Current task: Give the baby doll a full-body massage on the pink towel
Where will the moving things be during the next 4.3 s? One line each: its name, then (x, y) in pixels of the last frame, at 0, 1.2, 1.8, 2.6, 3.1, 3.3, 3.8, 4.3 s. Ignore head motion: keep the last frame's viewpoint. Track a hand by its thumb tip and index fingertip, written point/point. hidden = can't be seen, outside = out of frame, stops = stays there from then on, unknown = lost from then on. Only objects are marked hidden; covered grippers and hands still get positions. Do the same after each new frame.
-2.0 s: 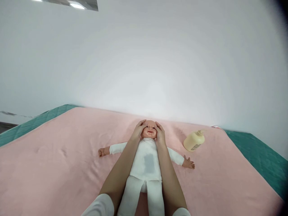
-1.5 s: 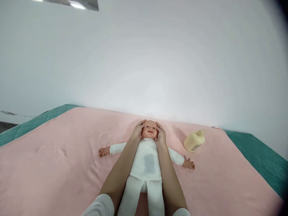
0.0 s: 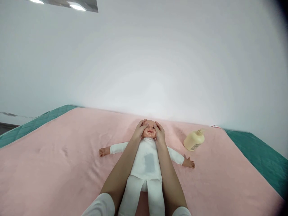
left hand: (148, 123)/(147, 120) (145, 124)/(146, 120) (143, 124)/(142, 119) (150, 136)/(142, 122) (149, 134)/(143, 122) (149, 133)/(144, 122) (148, 133)/(144, 122) (150, 134)/(144, 122)
right hand: (154, 124)/(155, 122) (155, 126)/(155, 123) (157, 124)/(156, 122) (150, 136)/(158, 125) (152, 135)/(158, 125) (154, 135)/(158, 125) (156, 134)/(157, 125) (152, 136)/(158, 125)

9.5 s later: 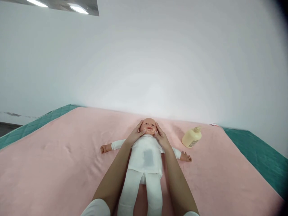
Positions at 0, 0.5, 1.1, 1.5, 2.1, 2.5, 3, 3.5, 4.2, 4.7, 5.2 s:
left hand: (146, 130)/(142, 120) (143, 127)/(142, 121) (150, 133)/(143, 121) (148, 132)/(143, 121) (145, 129)/(142, 121) (141, 125)/(142, 121) (149, 134)/(142, 121) (149, 133)/(143, 120) (144, 128)/(142, 121) (146, 130)/(143, 121) (149, 135)/(142, 121)
right hand: (155, 131)/(156, 123) (154, 133)/(156, 123) (150, 133)/(156, 123) (151, 132)/(156, 122) (156, 131)/(156, 123) (156, 130)/(156, 123) (150, 134)/(157, 123) (150, 133)/(157, 123) (155, 131)/(156, 123) (153, 131)/(156, 123) (150, 133)/(156, 123)

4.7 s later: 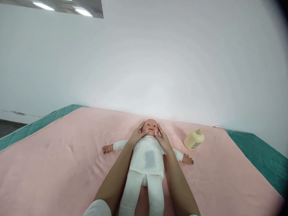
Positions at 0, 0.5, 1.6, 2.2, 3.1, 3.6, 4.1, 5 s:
left hand: (148, 131)/(144, 122) (151, 136)/(144, 122) (147, 130)/(144, 121) (145, 128)/(144, 122) (143, 126)/(145, 122) (143, 126)/(145, 122) (138, 126)/(141, 123) (143, 158)/(149, 157)
right hand: (155, 133)/(158, 124) (152, 134)/(158, 124) (158, 132)/(158, 124) (159, 131)/(158, 125) (159, 132)/(158, 125) (158, 131)/(158, 125) (157, 133)/(158, 126) (159, 165)/(152, 158)

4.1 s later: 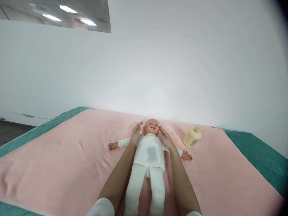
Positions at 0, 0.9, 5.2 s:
left hand: (140, 125)/(143, 122) (145, 151)/(150, 152) (155, 135)/(152, 121)
right hand: (158, 131)/(159, 125) (159, 157)/(153, 152) unknown

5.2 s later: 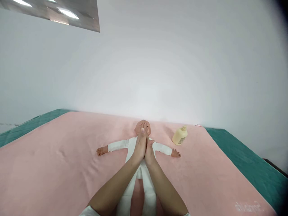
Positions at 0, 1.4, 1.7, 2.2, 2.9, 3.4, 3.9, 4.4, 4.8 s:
left hand: (149, 136)/(144, 123) (170, 160)/(172, 143) (148, 142)/(151, 142) (144, 155)/(146, 145) (141, 153)/(143, 142) (145, 163)/(150, 157) (146, 164)/(150, 150) (145, 153)/(145, 141) (141, 148)/(140, 139)

